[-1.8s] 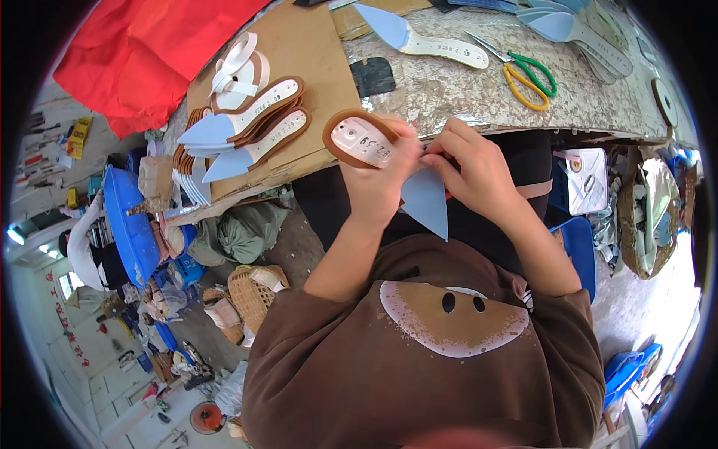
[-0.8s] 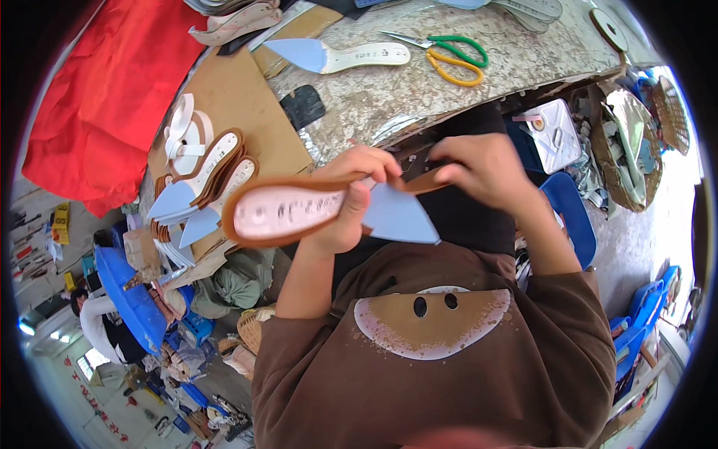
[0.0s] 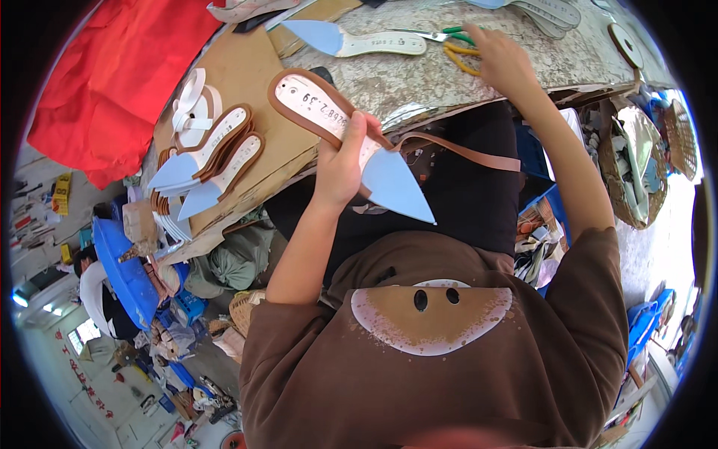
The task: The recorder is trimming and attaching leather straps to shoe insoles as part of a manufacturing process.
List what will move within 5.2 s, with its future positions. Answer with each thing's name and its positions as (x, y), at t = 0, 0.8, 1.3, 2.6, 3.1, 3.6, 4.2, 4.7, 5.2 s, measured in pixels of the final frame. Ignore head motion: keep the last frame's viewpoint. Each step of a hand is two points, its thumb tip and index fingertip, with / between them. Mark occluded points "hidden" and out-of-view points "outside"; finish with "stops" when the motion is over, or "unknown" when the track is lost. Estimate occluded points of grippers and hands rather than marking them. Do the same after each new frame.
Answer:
blue-toed white insole with brown trim: (353, 144) (420, 225) (380, 178) (196, 151) stops
blue-toed white insole with brown trim: (352, 43) (352, 43) (352, 43) (327, 95) (324, 103) (324, 103) (326, 96) (354, 101) (356, 102)
green and yellow scissors: (451, 43) (446, 202) (470, 57) stops
short brown leather strap: (462, 150) (473, 157) (451, 165) (451, 165) (442, 167) (416, 175) (391, 204) (356, 66) (395, 94)
left hand: (356, 113)/(377, 124) (434, 198)/(424, 187) (386, 162)/(393, 159) (206, 395)/(285, 349) (140, 398)/outside (424, 182)/(424, 161) (350, 106)/(346, 98) (337, 103)/(327, 99) (332, 105)/(320, 81)
right hand: (485, 51)/(470, 28) (433, 230)/(445, 186) (476, 68)/(480, 43) (387, 99)/(366, 89) (463, 173)/(468, 160) (427, 183)/(429, 175) (374, 158)/(388, 161) (345, 71)/(344, 63) (348, 85)/(341, 83)

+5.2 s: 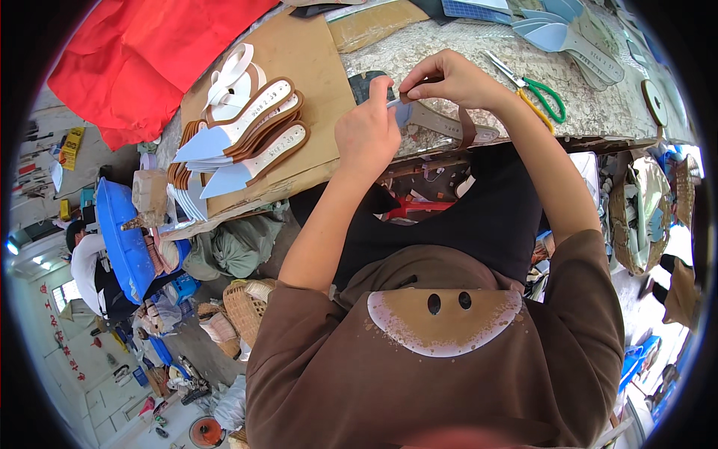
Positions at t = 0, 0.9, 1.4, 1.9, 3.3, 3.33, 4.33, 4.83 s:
blue-toed white insole with brown trim: (426, 116) (431, 119) (416, 115) (426, 120) (387, 197) (384, 195) (397, 203) (400, 186)
short brown leather strap: (464, 118) (465, 124) (416, 104) (428, 105) (459, 165) (456, 163) (411, 181) (445, 176)
left hand: (391, 112)/(386, 85) (395, 120)/(393, 114) (406, 106)/(405, 105) (416, 104)/(422, 102) (424, 202)/(398, 189) (416, 195)/(397, 182) (388, 137)/(396, 142) (415, 169)/(417, 159)
right hand: (413, 96)/(405, 91) (420, 107)/(420, 103) (429, 109)/(428, 103) (457, 118)/(451, 111) (481, 147)/(485, 152) (477, 146)/(480, 149) (419, 187)/(429, 181) (450, 160)/(440, 169)

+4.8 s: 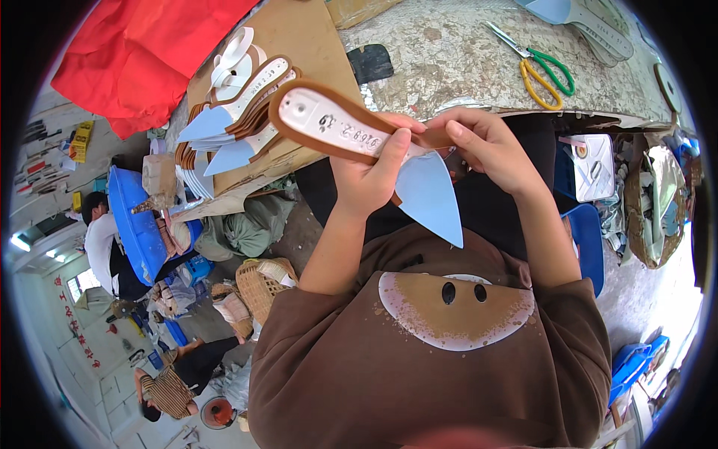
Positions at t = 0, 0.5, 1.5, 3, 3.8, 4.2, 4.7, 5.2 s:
blue-toed white insole with brown trim: (381, 146) (371, 193) (369, 188) (360, 126) (420, 218) (362, 147) (379, 139) (376, 159)
green and yellow scissors: (534, 65) (534, 65) (534, 65) (531, 61) (459, 192) (500, 65) (501, 45) (501, 45)
short brown leather strap: (433, 137) (430, 161) (427, 164) (406, 116) (425, 150) (407, 140) (424, 139) hidden
left hand: (408, 134)/(408, 124) (405, 161)/(396, 145) (410, 166)/(394, 143) (365, 105)/(383, 105) (432, 180)/(431, 169) (384, 130)/(378, 119) (399, 136)/(402, 123) (347, 132)/(382, 136)
right hand: (445, 126)/(436, 136) (443, 158)/(455, 179) (444, 165)/(453, 162) (552, 82)/(546, 62) (448, 209)/(453, 173) (504, 81)/(504, 51) (440, 138)/(441, 147) (407, 181)/(413, 185)

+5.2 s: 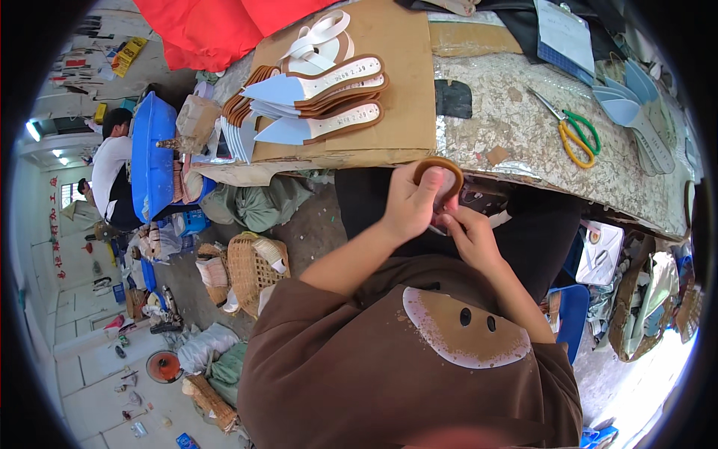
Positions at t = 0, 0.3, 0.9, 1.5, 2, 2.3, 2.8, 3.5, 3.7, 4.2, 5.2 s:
blue-toed white insole with brown trim: (438, 193) (301, 92) (316, 84) (307, 88) stops
long brown leather strap: hidden hidden hidden (681, 225) (665, 248) (636, 297) (595, 321) (511, 272) (489, 255) (473, 206) (514, 217)
left hand: (428, 162)/(449, 175) (357, 64)/(337, 50) (377, 121)/(369, 92) (377, 186)/(377, 164) (534, 253)/(538, 234) (578, 340)/(596, 314) (531, 337)/(517, 329) (366, 209)/(396, 249) (399, 142)/(445, 167) (430, 188)/(432, 188) (473, 174)/(472, 175)
right hand: (447, 219)/(450, 224) (494, 206)/(491, 211) (611, 221)/(611, 223) (678, 217)/(680, 228) (648, 257)/(640, 261) (596, 318)/(582, 313) (659, 337)/(658, 324) (571, 286)/(567, 296) (542, 306)/(541, 319) (515, 162)/(512, 149) (578, 137)/(574, 113)

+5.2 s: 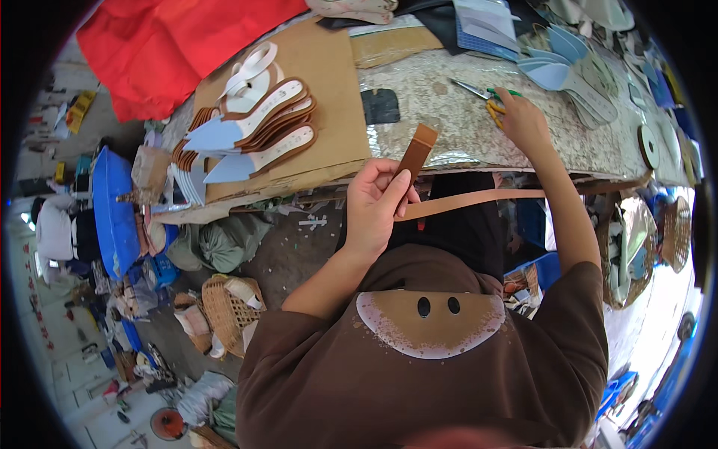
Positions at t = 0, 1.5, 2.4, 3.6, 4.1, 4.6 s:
green and yellow scissors: (491, 100) (509, 105) stops
long brown leather strap: (454, 202) (472, 193) (471, 140) (465, 165) (458, 143) (461, 150)
blue-toed white insole: hidden hidden hidden (404, 116) (419, 118) (422, 123)
bunch of white insoles with red print: (352, 9) (352, 9) (344, 24) (344, 59) stops
left hand: (405, 172)/(405, 173) (422, 181)/(420, 176) (356, 46)/(357, 43) (374, 120)/(376, 113) (388, 115)/(386, 96) (396, 116)/(393, 101)
right hand: (511, 113)/(502, 91) (488, 140)/(489, 112) (462, 110)/(455, 122) (443, 122)/(429, 124) (411, 96)/(410, 88) (409, 106)/(410, 100)

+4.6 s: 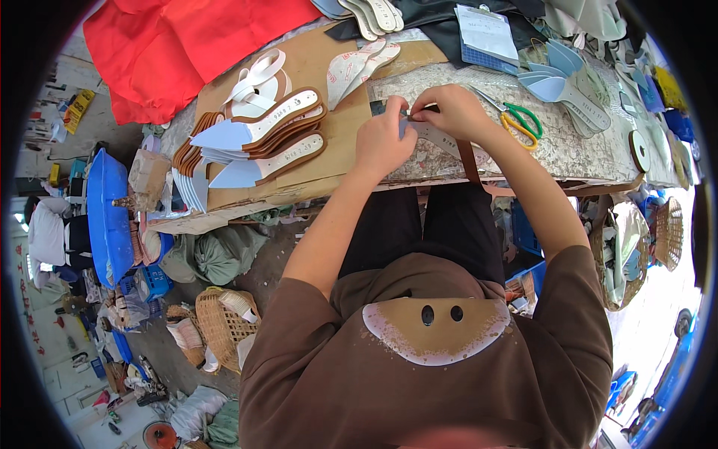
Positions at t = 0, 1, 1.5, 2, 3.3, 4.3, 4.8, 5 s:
long brown leather strap: (468, 159) (422, 120) (428, 117) (444, 129) (411, 151) (456, 167) (412, 169) (453, 181)
blue-toed white insole: (431, 134) (425, 131) (425, 132) (442, 141) (383, 194) (382, 217) (392, 199) (410, 190)
left hand: (405, 126)/(403, 111) (420, 121)/(424, 117) (420, 119)/(423, 116) (433, 132)/(437, 128) (372, 160)/(379, 150) (403, 203)/(399, 189) (380, 161)/(386, 161) (398, 145)/(397, 129)
right hand: (418, 117)/(419, 111) (439, 128)/(440, 123) (443, 126)/(444, 122) (458, 144)/(460, 135) (425, 159)/(429, 155) (478, 156)/(487, 155) (420, 181)/(423, 175) (414, 170)/(424, 165)

